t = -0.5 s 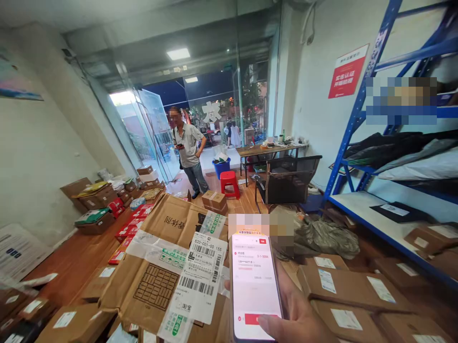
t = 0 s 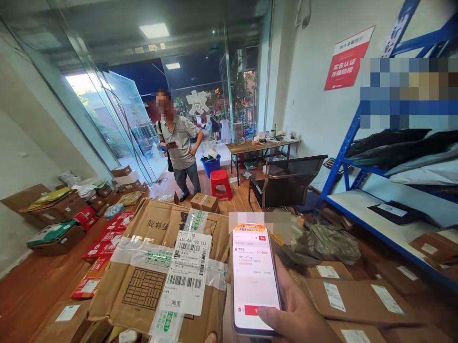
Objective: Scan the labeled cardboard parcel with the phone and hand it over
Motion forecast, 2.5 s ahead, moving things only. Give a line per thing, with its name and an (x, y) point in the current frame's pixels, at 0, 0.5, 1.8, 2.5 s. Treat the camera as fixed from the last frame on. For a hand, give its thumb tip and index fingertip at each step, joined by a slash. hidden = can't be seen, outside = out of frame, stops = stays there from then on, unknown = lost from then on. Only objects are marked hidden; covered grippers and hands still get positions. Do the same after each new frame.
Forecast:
labeled cardboard parcel: hidden (190, 197) (198, 136) hidden
smartphone: (254, 278) (245, 178) (232, 151) (240, 147)
right hand: (265, 310)/(250, 247) (247, 181)/(243, 175) (234, 145)/(231, 151) (242, 141)/(239, 147)

